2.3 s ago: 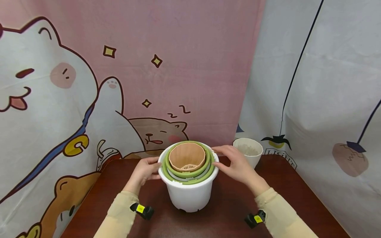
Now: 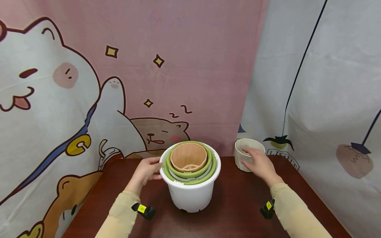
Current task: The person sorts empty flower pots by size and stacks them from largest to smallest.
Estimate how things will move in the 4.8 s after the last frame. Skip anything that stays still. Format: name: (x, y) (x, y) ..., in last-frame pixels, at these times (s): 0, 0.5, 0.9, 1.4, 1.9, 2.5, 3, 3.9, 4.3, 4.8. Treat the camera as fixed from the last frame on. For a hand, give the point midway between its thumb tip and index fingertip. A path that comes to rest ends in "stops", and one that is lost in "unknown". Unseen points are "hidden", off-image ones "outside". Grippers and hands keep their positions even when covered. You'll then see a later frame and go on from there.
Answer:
small white ribbed flower pot: (249, 155) (249, 155) (249, 155) (249, 155) (249, 156) (250, 158) (251, 160) (247, 153) (244, 148) (240, 140)
right hand: (247, 156) (249, 155) (249, 157) (250, 161) (252, 164) (254, 164) (258, 164) (258, 157) (255, 153) (253, 148)

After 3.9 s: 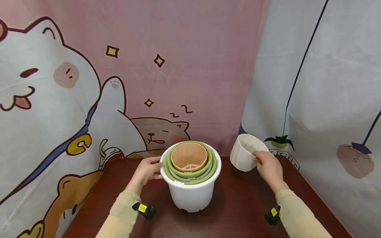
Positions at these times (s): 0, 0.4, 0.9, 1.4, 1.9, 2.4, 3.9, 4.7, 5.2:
small white ribbed flower pot: (248, 153) (245, 148) (241, 140) (233, 133) (225, 126) (215, 125) (194, 138) (190, 146) (189, 149)
right hand: (258, 157) (255, 153) (253, 147) (247, 141) (240, 135) (231, 134) (210, 145) (206, 152) (204, 155)

